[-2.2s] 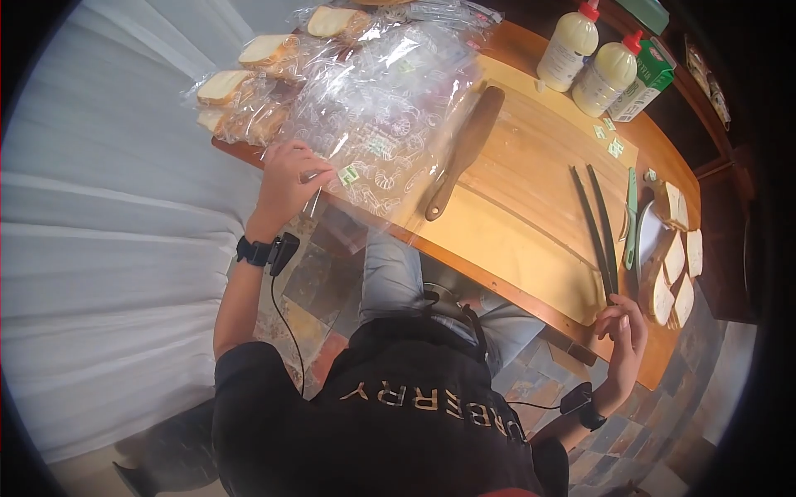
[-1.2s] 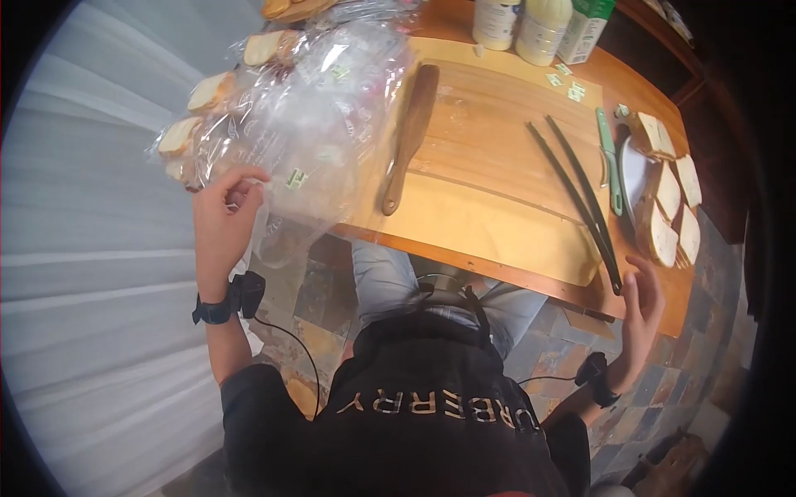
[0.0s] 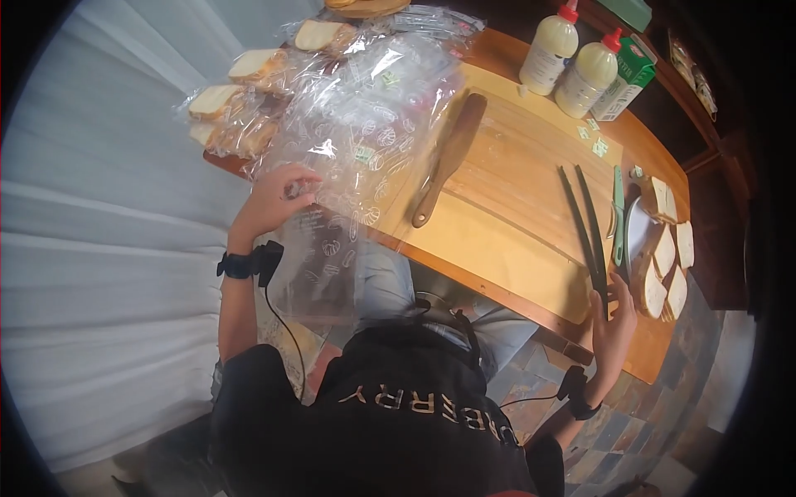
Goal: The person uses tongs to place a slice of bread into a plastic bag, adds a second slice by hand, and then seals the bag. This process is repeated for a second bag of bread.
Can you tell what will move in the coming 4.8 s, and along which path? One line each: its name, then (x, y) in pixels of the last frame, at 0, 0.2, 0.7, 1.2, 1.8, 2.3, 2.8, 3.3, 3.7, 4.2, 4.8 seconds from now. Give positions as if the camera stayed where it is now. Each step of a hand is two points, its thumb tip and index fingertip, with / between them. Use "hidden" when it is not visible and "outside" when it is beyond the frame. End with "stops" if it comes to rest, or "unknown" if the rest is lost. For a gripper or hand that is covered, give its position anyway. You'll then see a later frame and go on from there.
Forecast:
black tongs: (588, 236) (588, 236) (588, 236) (588, 236) (588, 236) (588, 236) (588, 236) (588, 236) (598, 237) (639, 256) (682, 250)
clear printed plastic bag: (321, 242) (321, 237) (364, 194) (365, 181) (364, 186) (360, 162) (340, 131) (371, 179) (380, 180) (368, 180) (383, 173)
left hand: (310, 200)/(318, 177) (320, 210)/(335, 176) (338, 167)/(336, 155) (342, 199)/(335, 165) (344, 225)/(341, 202) (279, 155)/(286, 145) (267, 160)/(276, 138) (345, 216)/(348, 199) (357, 209)/(353, 198) (335, 183)/(334, 176) (353, 193)/(353, 185)

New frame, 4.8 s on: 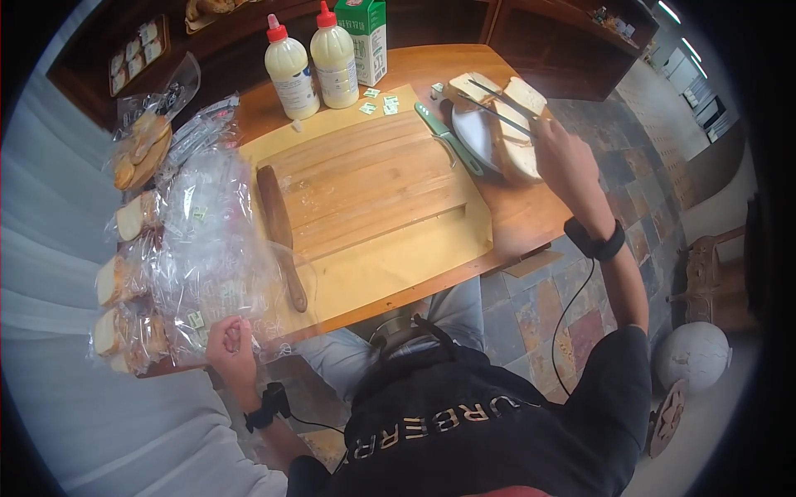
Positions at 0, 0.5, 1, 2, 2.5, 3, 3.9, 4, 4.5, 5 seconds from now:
black tongs: (512, 112) (499, 109) (525, 111) (542, 145) (520, 137) (540, 123) (586, 132) (586, 132) (600, 132) (571, 131)
white bread slice: (475, 86) (476, 85) (464, 93) (483, 107) (483, 107) (491, 95) (539, 108) stops
right hand: (544, 139)/(548, 137) (531, 136)/(530, 131) (580, 139)/(571, 125) (591, 184)/(583, 154) (567, 176)/(555, 143) (579, 163)/(581, 154) (612, 159)/(617, 157) (611, 159)/(617, 157) (621, 155)/(626, 153) (591, 153)/(597, 154)

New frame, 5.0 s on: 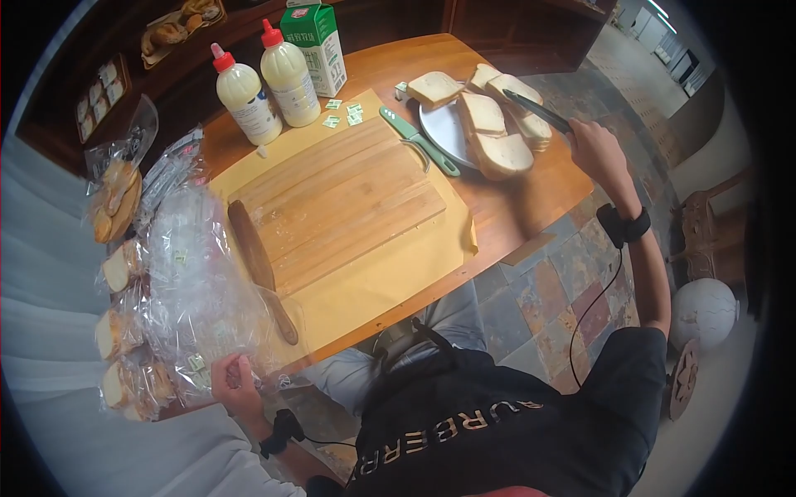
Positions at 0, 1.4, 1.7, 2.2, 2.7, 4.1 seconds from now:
black tongs: (547, 116) (590, 104) (591, 100) (547, 145) (550, 150) (608, 152)
white bread slice: (514, 92) (519, 74) (524, 71) (497, 111) (498, 110) (519, 118)
right hand: (571, 134)/(578, 134) (613, 129)/(614, 117) (617, 127)/(618, 112) (583, 178)/(581, 153) (583, 181)/(583, 163) (630, 165)/(622, 166)

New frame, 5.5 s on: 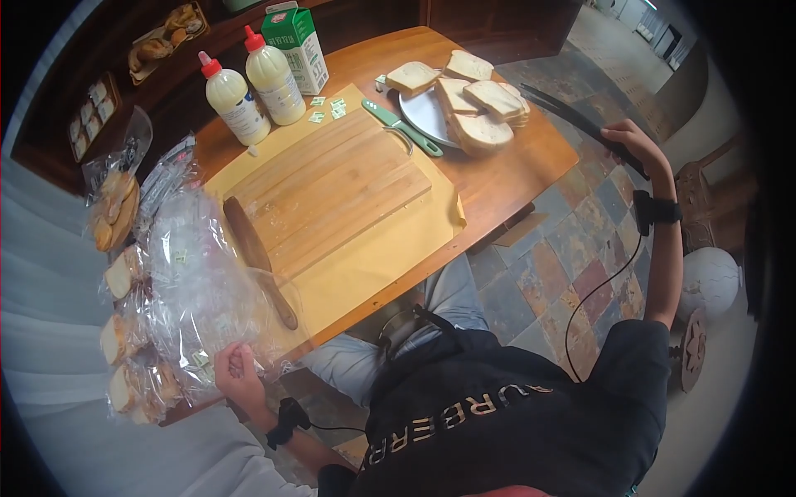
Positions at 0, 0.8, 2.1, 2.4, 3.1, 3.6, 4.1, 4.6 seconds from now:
black tongs: (578, 122) (568, 130) (538, 110) (551, 116) (503, 128) (356, 226) (367, 241) (345, 238)
clear printed plastic bag: (243, 317) (244, 316) (237, 317) (237, 317) (239, 308) (250, 327) (232, 323) (244, 335)
white bread slice: (493, 97) (491, 97) (465, 98) (468, 101) (410, 107) (280, 227) (290, 248) (276, 249)
left hand: (244, 349)/(239, 345) (244, 348)/(240, 346) (249, 339)/(244, 343) (250, 338)/(246, 341) (247, 331)/(244, 333) (268, 325)/(262, 333) (235, 329)/(241, 337) (259, 330)/(259, 338)
right hand: (602, 130)/(602, 144) (589, 135)/(589, 149) (568, 118)/(565, 117) (571, 120)/(570, 126) (544, 145)/(542, 148) (429, 235)/(434, 235) (432, 239)/(436, 235) (405, 235)/(412, 236)

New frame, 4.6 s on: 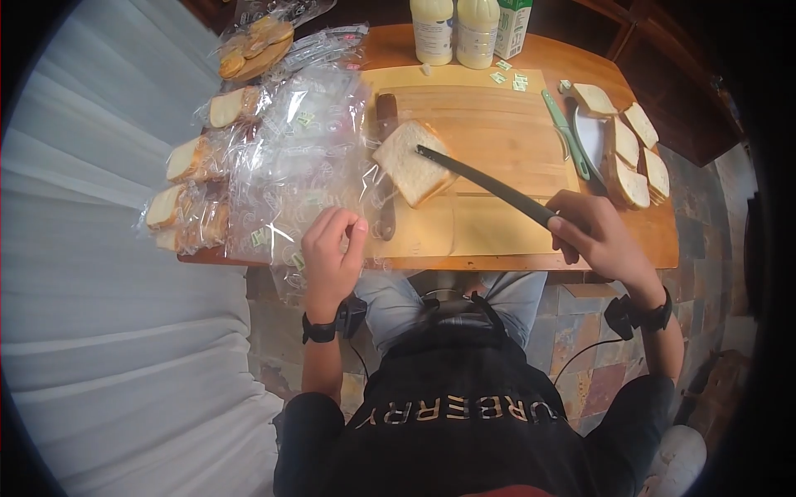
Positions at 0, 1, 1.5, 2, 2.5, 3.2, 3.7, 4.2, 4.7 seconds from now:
black tongs: (500, 190) (463, 216) (430, 217) (408, 240) (431, 227) (430, 214) (421, 198) (409, 231) (518, 182)
clear printed plastic bag: (342, 217) (369, 204) (353, 221) (350, 224) (368, 235) (358, 225) (353, 215) (335, 213) (348, 209)
white bread slice: (414, 162) (383, 200) (346, 208) (318, 220) (333, 217) (330, 219) (324, 216) (310, 222) (320, 220)
left hand: (360, 221)/(354, 229) (340, 219)/(343, 228) (345, 220)/(345, 224) (349, 219)/(351, 224) (336, 259)/(303, 217) (351, 251)/(331, 220) (347, 247)/(324, 215) (342, 236)/(305, 202) (216, 255)/(191, 192)
right hand: (553, 222)/(553, 226) (512, 231)/(513, 218) (484, 234)/(488, 238) (440, 250)/(446, 251) (466, 232)/(468, 232) (463, 215)/(468, 218) (454, 203)/(463, 207) (447, 239)/(453, 235) (572, 207)/(570, 201)

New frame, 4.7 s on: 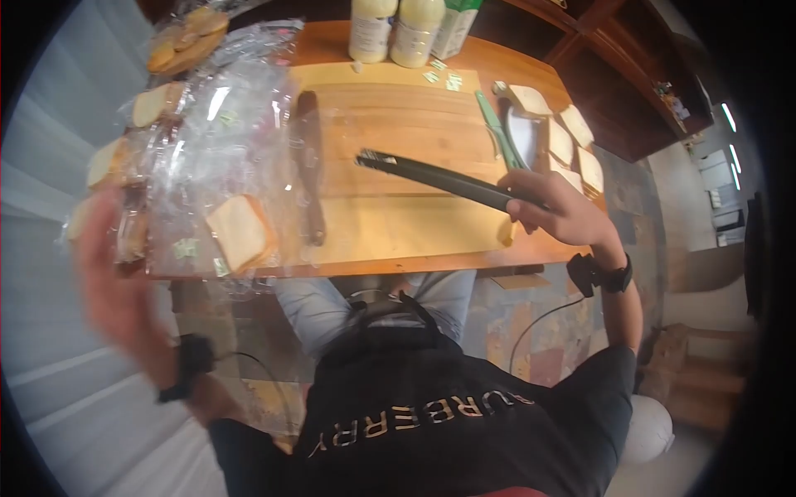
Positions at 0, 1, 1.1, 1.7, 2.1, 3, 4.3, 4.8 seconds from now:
black tongs: (450, 181) (457, 171) (458, 170) (460, 163) (514, 169) (624, 207) (612, 166) (624, 159)
clear printed plastic bag: (267, 230) (267, 230) (267, 230) (267, 230) (283, 217) (276, 224) stops
right hand: (508, 206)/(505, 200) (516, 208)/(510, 199) (516, 207)/(511, 196) (516, 203)/(507, 194) (558, 213)/(558, 200) (637, 231)/(639, 238) (625, 183)/(623, 193) (635, 182)/(637, 183)

